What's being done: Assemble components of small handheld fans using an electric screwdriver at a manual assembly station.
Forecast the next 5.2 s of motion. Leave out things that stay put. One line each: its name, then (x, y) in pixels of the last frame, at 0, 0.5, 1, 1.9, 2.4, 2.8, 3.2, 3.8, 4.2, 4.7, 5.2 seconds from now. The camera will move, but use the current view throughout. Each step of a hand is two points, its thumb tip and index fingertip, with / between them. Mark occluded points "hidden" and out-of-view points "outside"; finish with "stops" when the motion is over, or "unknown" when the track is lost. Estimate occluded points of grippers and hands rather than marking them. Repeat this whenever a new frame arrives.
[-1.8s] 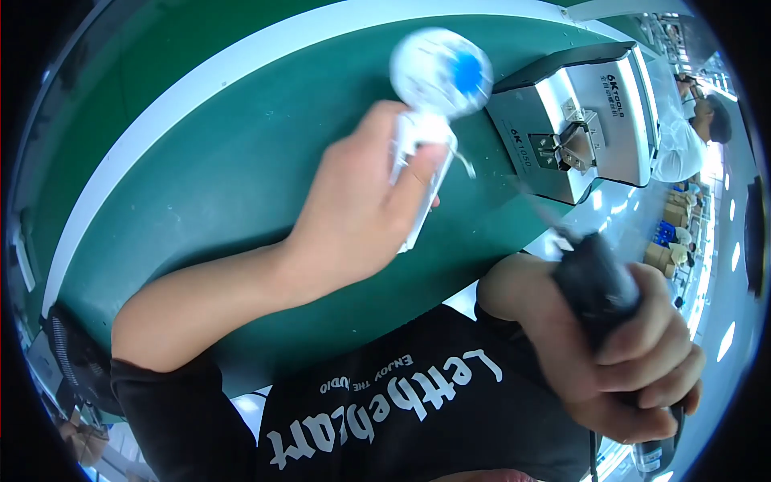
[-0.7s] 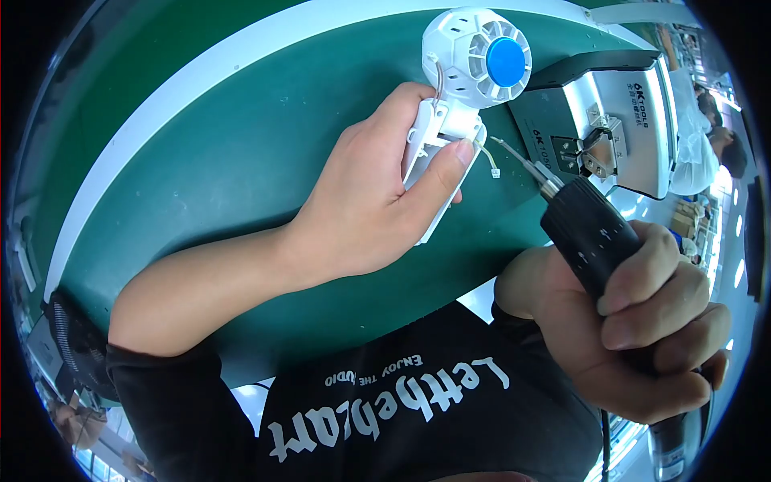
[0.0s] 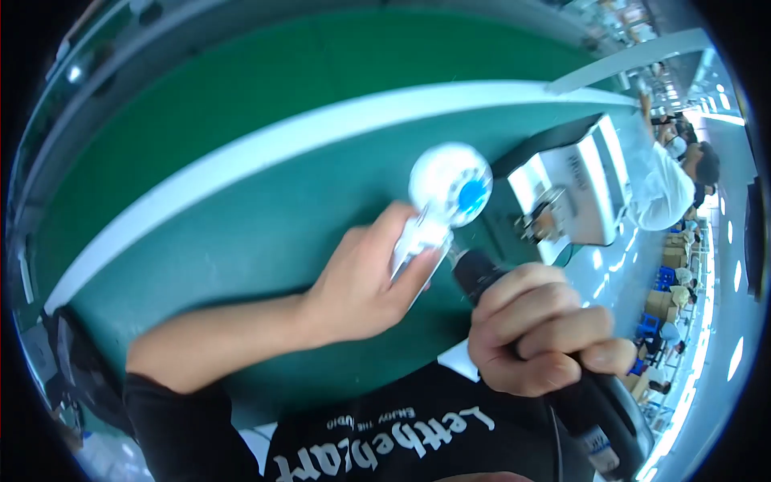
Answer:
black electric screwdriver: (554, 355) (591, 375) (604, 284) (595, 246) (589, 227) (590, 213) (669, 215) (633, 171) (614, 182) (623, 187) (623, 187)
white handheld fan with bright blue hub: (434, 227) (242, 36) (75, 169) stops
left hand: (437, 256)/(423, 230) (261, 68)/(240, 53) (302, 117)/(286, 93) unknown
right hand: (566, 409)/(592, 370) (615, 393)/(648, 363) (622, 278)/(634, 223) (597, 233)/(564, 135) (596, 257)/(586, 174) (586, 236)/(582, 167) (674, 181)/(677, 169) (657, 167)/(651, 152) (644, 157)/(635, 145) (645, 171)/(638, 153) (645, 170)/(637, 154)

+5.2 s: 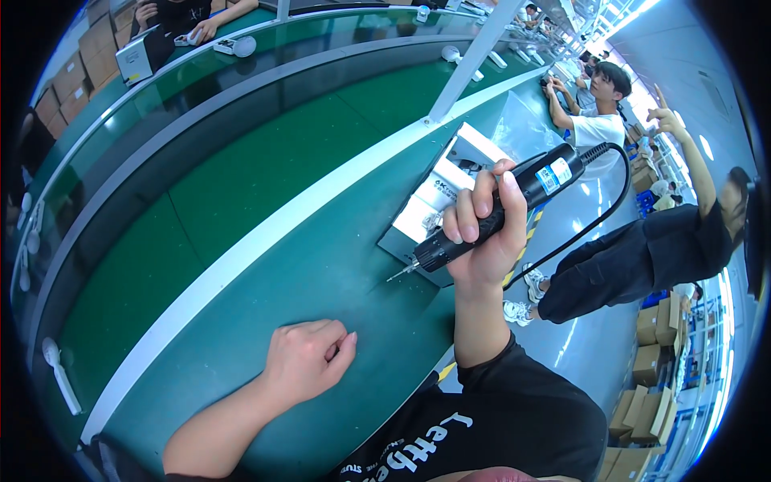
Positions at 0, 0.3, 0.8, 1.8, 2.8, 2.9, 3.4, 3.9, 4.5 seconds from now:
black electric screwdriver: (496, 210) (494, 212) (496, 199) (522, 218) (536, 230) (532, 230) (519, 213) (530, 207) (537, 215)
left hand: (349, 339)/(335, 351) (348, 340)/(336, 352) (349, 338)/(335, 348) (348, 340)/(336, 350) (271, 375)/(228, 311) unknown
right hand: (514, 178)/(499, 169) (518, 186)/(499, 173) (538, 201)/(515, 150) (568, 243)/(541, 166) (571, 245)/(533, 192) (569, 241)/(529, 188) (555, 231)/(522, 184) (576, 222)/(536, 171) (580, 227)/(540, 177)

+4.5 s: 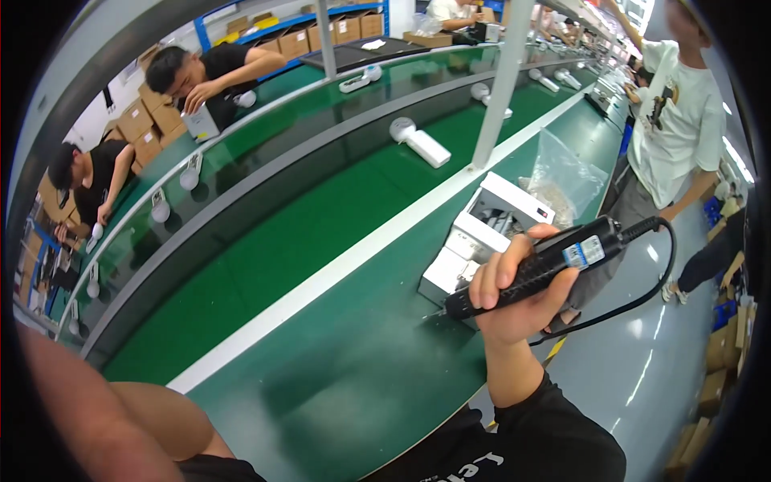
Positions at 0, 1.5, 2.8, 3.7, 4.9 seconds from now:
black electric screwdriver: (534, 270) (555, 273) (560, 285) (557, 270) hidden
white handheld fan with pale hub: (419, 142) (393, 187) (150, 353) stops
white handheld fan with pale hub: (488, 99) (488, 99) (488, 99) (417, 126) (271, 406)
right hand: (582, 278)/(536, 231) (606, 293)/(555, 236) (617, 308)/(567, 257) (611, 274)/(562, 243) unknown

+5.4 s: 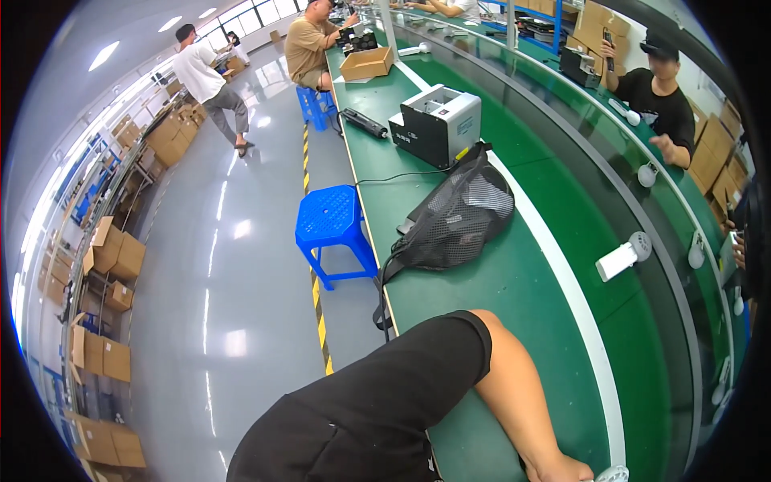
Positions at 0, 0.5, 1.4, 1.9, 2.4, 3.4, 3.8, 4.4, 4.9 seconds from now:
white handheld fan with pale hub: (606, 477) outside outside outside (579, 469) (569, 481) outside stops
left hand: outside outside outside outside (591, 468)/outside (591, 475)/outside stops

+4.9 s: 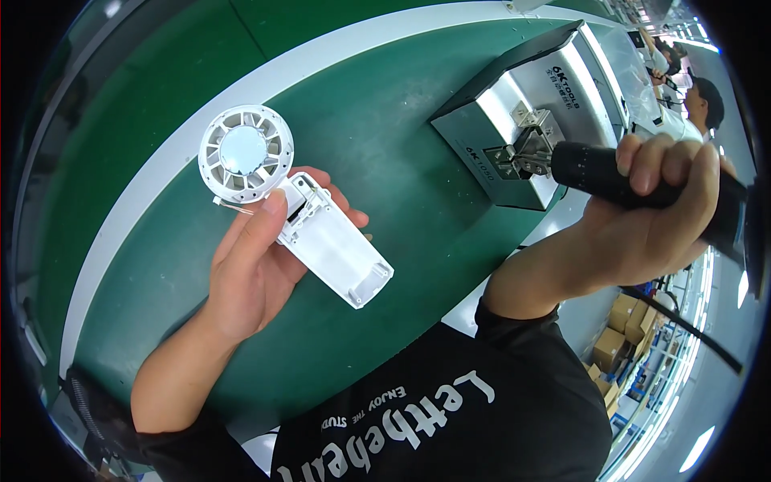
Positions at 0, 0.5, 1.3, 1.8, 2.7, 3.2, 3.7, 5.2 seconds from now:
black electric screwdriver: (651, 187) (546, 312) (466, 332) (425, 388) (611, 321) (564, 292) (650, 278) (669, 177)
white handheld fan with pale hub: (295, 205) (312, 198) (325, 192) (335, 207) (50, 181) (38, 193) (37, 214) hidden
white handheld fan with pale hub: outside outside outside outside outside outside outside (407, 102)
left hand: (273, 186)/(330, 180) (277, 183)/(341, 175) (293, 186)/(352, 180) (307, 208)/(358, 192) (79, 144)/(63, 165) (64, 142)/(73, 148) (46, 209)/(44, 213) (311, 86)/(396, 110)
right hand: (710, 160)/(702, 149) (691, 341)/(682, 300) (602, 456)/(638, 369) (488, 474)/(540, 401) (632, 324)/(657, 264) (640, 288)/(638, 254) (684, 264)/(681, 211) (718, 170)/(703, 184)

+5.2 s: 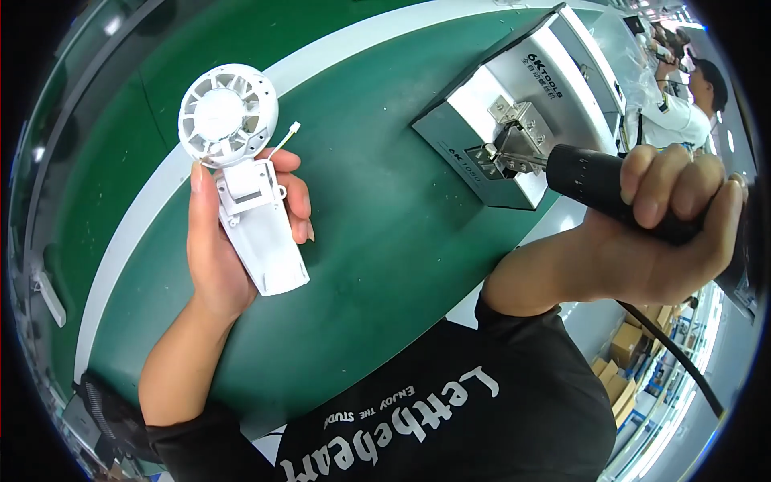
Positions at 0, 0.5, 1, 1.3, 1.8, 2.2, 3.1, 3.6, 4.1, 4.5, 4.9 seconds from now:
black electric screwdriver: (657, 205) (660, 300) (537, 357) (517, 357) (479, 375) (683, 246) (486, 354) (457, 452) (689, 228) (665, 166) (538, 274)
white handheld fan with pale hub: (246, 181) (270, 251) (303, 229) (328, 227) (320, 231) (300, 230) (335, 218) (333, 233) (307, 189) (298, 185) (303, 167)
left hand: (194, 164)/(291, 159) (298, 258)/(332, 214) (335, 242)/(356, 211) (355, 246)/(373, 218) (351, 253)/(364, 222) (332, 242)/(346, 199) (358, 241)/(365, 204) (356, 248)/(343, 205) (328, 189)/(342, 170) (302, 187)/(332, 165) (289, 159)/(348, 141)
right hand: (732, 199)/(707, 218) (735, 339)/(715, 338) outside/(652, 443) outside/(643, 444) outside/(596, 456) (749, 236)/(730, 244) outside/(629, 468) outside unknown

